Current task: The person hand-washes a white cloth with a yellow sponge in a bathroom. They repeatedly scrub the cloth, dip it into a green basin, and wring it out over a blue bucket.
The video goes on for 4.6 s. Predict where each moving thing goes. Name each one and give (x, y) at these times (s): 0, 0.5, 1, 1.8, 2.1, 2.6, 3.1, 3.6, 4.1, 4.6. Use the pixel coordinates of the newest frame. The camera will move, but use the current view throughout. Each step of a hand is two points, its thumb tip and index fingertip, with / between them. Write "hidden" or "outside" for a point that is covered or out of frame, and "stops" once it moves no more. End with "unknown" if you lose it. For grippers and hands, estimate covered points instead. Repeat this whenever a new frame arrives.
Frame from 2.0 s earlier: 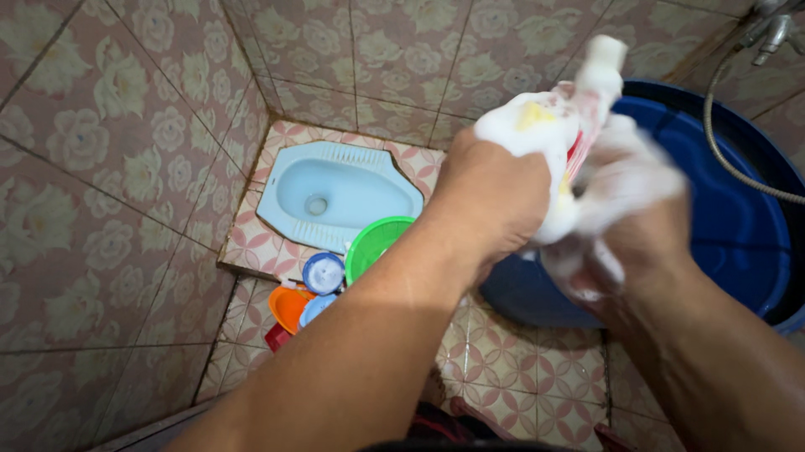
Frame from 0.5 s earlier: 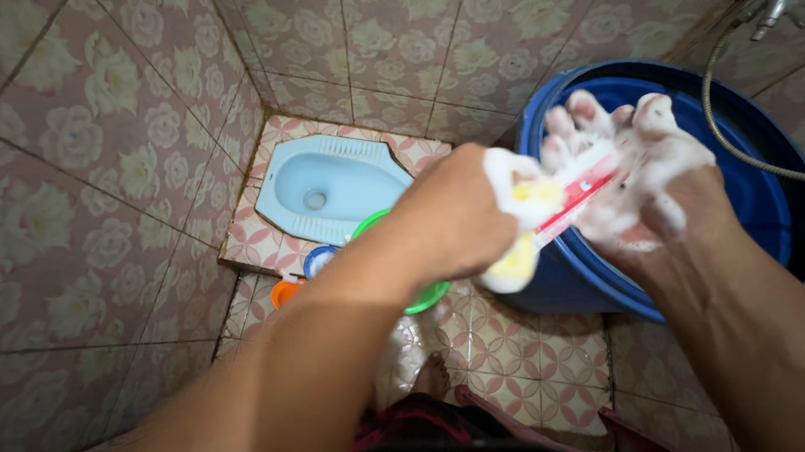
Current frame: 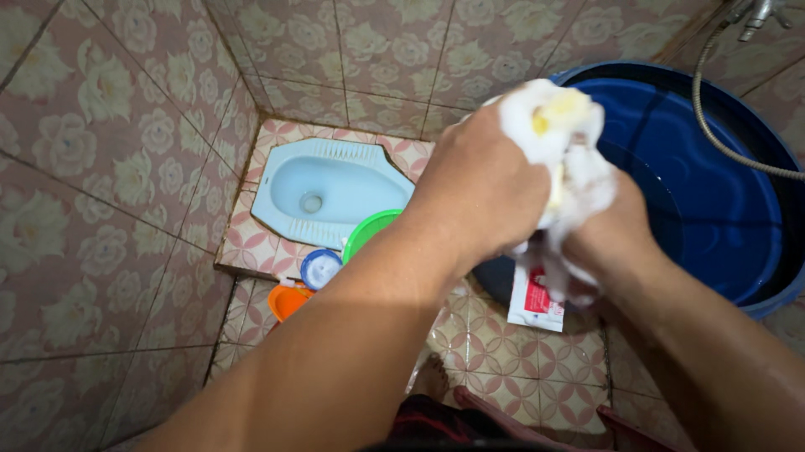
yellow sponge: (560, 116) (542, 167) (584, 196) (578, 146) (512, 149) (493, 141) (510, 138) (517, 150) (585, 177) (559, 134)
red and white toothpaste tube: (541, 274) (529, 268) hidden hidden (550, 162) (531, 168) (548, 139) (531, 216) (540, 284) (543, 231)
left hand: (538, 145)/(555, 113) (532, 174)/(538, 149) (553, 208)/(546, 200) (547, 177)/(540, 110) (516, 165)/(530, 121) (489, 176)/(497, 120) (516, 165)/(482, 106) (508, 177)/(523, 145) (547, 199)/(594, 151) (527, 168)/(547, 139)
right hand: (558, 145)/(530, 190) (583, 125)/(561, 149) (619, 114)/(602, 120) (583, 183)/(561, 168) (604, 151)/(569, 152) (592, 124)/(547, 116) (601, 98)/(567, 111) (565, 148)/(553, 146) (541, 196)/(530, 184) (533, 166)/(512, 179)

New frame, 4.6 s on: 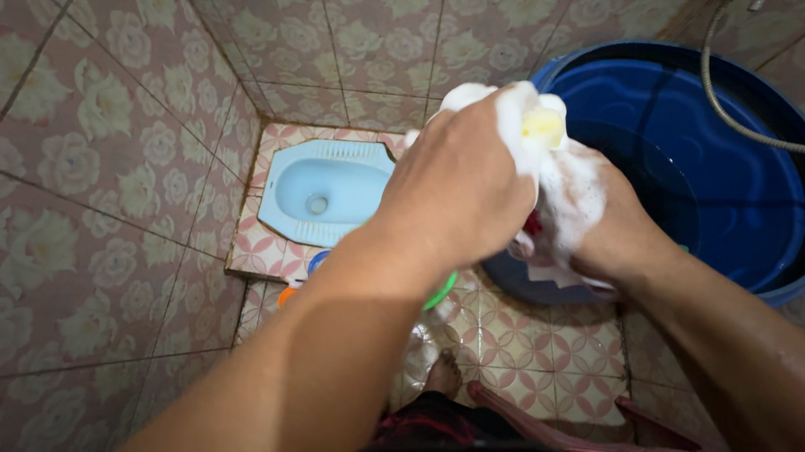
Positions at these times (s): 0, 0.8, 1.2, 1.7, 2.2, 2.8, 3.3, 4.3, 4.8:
yellow sponge: (541, 126) (471, 114) (513, 139) (567, 177) (556, 163) (566, 177) (525, 174) (542, 214) (530, 216)
red and white toothpaste tube: (533, 226) (543, 177) (548, 156) hidden hidden hidden (558, 168) (562, 183) (566, 171)
left hand: (511, 163)/(530, 132) (493, 100)/(499, 105) (516, 115)/(511, 98) (553, 188)/(565, 164) (528, 194)/(544, 135) (543, 204)/(560, 157) (517, 209)/(527, 144) (526, 217)/(505, 178) (531, 213)/(496, 180)
right hand: (519, 160)/(500, 175) (518, 192)/(496, 182) (544, 160)/(529, 159) (583, 139)/(566, 121) (583, 158)/(573, 135) (576, 180)/(573, 153) (572, 172)/(568, 157) (574, 161)/(558, 152) (553, 199)/(535, 197)

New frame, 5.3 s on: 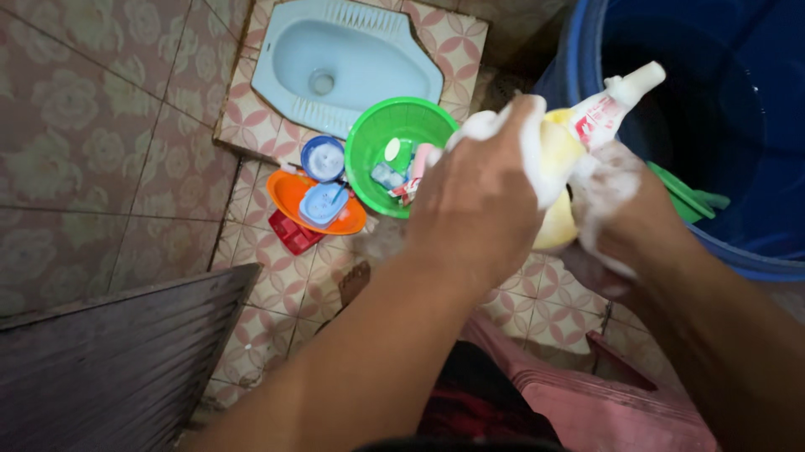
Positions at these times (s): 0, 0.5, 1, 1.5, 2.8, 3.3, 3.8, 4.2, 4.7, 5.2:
yellow sponge: (560, 169) (496, 185) (507, 226) (451, 244) (294, 131) (300, 94) (339, 89) (479, 34) (573, 6) outside
red and white toothpaste tube: (597, 122) (509, 187) (516, 182) (498, 205) (295, 81) hidden hidden hidden hidden hidden
red and white toothpaste tube: (406, 191) (406, 191) (406, 191) (406, 191) (406, 191) (450, 162) (458, 153) (476, 39) (574, 72) outside
left hand: (524, 159)/(533, 108) (490, 175)/(492, 147) (478, 243)/(487, 202) (465, 222)/(451, 197) (298, 107)/(269, 91) (300, 88)/(281, 49) (317, 24)/(290, 24) (462, 47)/(459, 10) (571, 57)/outside (569, 27)/outside
right hand: (594, 162)/(583, 167) (515, 185)/(500, 189) (511, 184)/(492, 185) (507, 184)/(484, 183) (452, 160)/(440, 174) (460, 136)/(448, 153) (475, 121)/(461, 140) (472, 90)/(447, 109) outside outside

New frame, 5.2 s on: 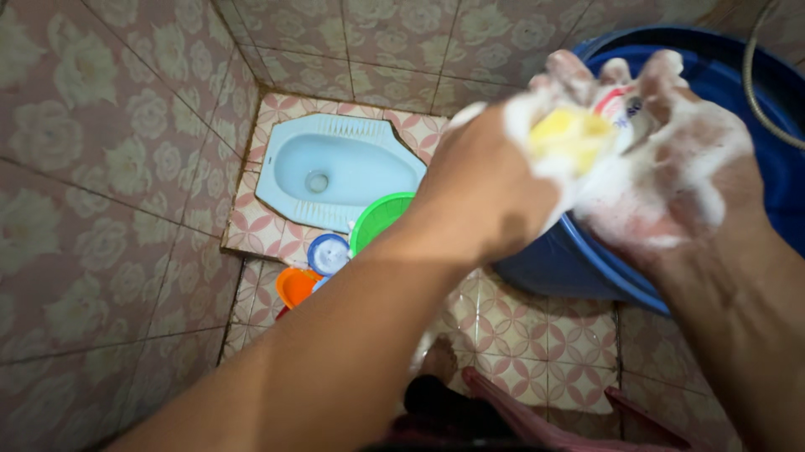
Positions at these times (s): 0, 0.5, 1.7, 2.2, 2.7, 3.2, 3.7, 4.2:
yellow sponge: (569, 138) (579, 161) (559, 124) (520, 136) (541, 91) (598, 154) (586, 168) (567, 196)
red and white toothpaste tube: (611, 113) (654, 96) (557, 248) (555, 253) (543, 260) (535, 265) (570, 259) (597, 123)
left hand: (581, 156)/(557, 77) (559, 194)/(579, 167) (529, 149)/(558, 126) (549, 120)/(561, 107) (533, 101)/(528, 83) (572, 143)/(593, 117) (540, 170)/(535, 155) (540, 189)/(545, 149)
right hand: (687, 55)/(623, 70) (695, 13)/(629, 41) (531, 203)/(484, 223) (556, 188)/(519, 179) (567, 160)/(547, 148) (591, 149)/(560, 142) (609, 116)/(565, 113) (608, 118)/(554, 125)

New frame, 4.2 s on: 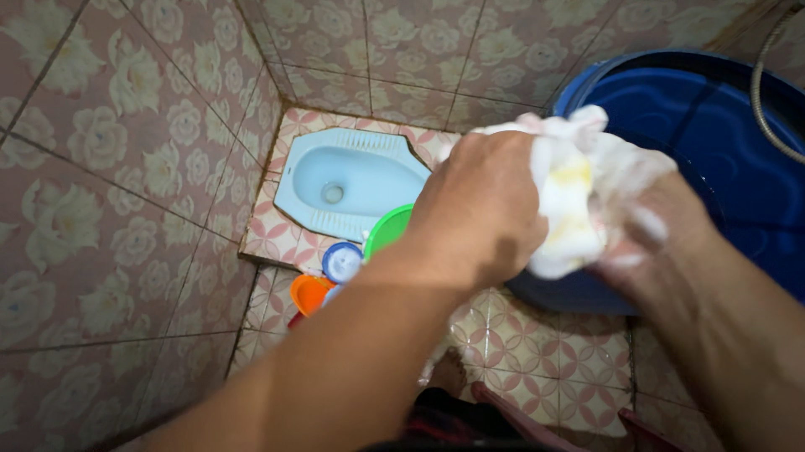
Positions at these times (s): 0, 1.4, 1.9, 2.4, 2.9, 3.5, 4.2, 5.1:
yellow sponge: (566, 201) (538, 186) (575, 193) (573, 183) (577, 167) (564, 221) (524, 143) (462, 141)
red and white toothpaste tube: (585, 132) (591, 162) (600, 147) (618, 156) (601, 163) (584, 170) (543, 242) (485, 223)
left hand: (541, 195)/(545, 158) (566, 190)/(571, 150) (549, 199)/(559, 172) (568, 187)/(567, 157) (579, 183)/(611, 94) (576, 230)/(568, 183) (571, 155)/(558, 122) (511, 159)/(512, 144)
right hand: (602, 130)/(553, 137) (578, 124)/(550, 164) (567, 133)/(547, 178) (556, 153)/(542, 192) (548, 194)/(558, 228) (607, 166)/(580, 192) (551, 159)/(532, 197) (501, 192)/(480, 220)

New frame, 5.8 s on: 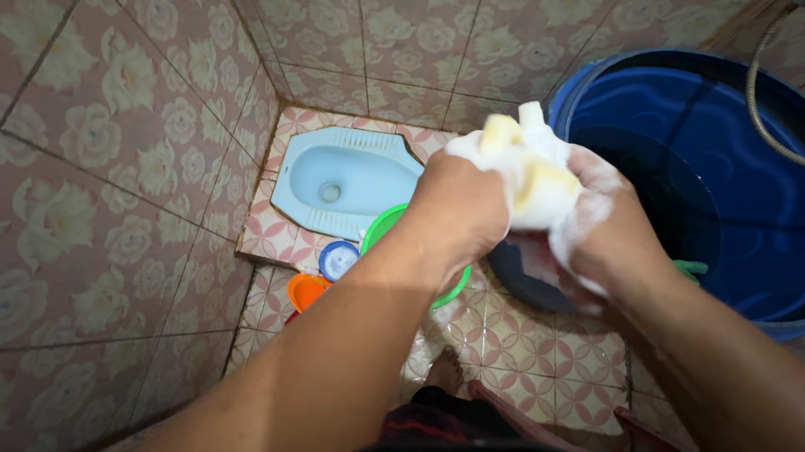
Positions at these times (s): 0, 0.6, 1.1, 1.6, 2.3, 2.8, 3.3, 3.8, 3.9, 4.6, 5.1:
yellow sponge: (528, 173) (560, 168) (570, 171) (579, 158) (526, 175) (571, 207) (599, 178) (594, 117) (584, 122) (496, 143) (530, 120)
red and white toothpaste tube: (536, 138) (551, 124) (614, 142) (592, 157) (564, 176) hidden hidden hidden hidden (587, 194) (538, 263)
left hand: (516, 171)/(530, 150) (538, 179)/(547, 134) (578, 204)/(565, 151) (543, 221)/(539, 111) (523, 208)/(503, 147) (546, 198)/(566, 150) (577, 204)/(576, 179) (587, 158)/(612, 101) (586, 124)/(594, 68) (536, 122)/(479, 126) (542, 143)/(575, 104)
right hand: (538, 204)/(525, 163) (592, 151)/(548, 156) (619, 119)/(610, 110) (577, 152)/(579, 129) (589, 122)/(583, 123) (574, 175)/(554, 155) (586, 136)/(549, 140) (653, 58)/(591, 83) (632, 47)/(568, 75) (634, 102)/(602, 113) (511, 179)/(497, 197)

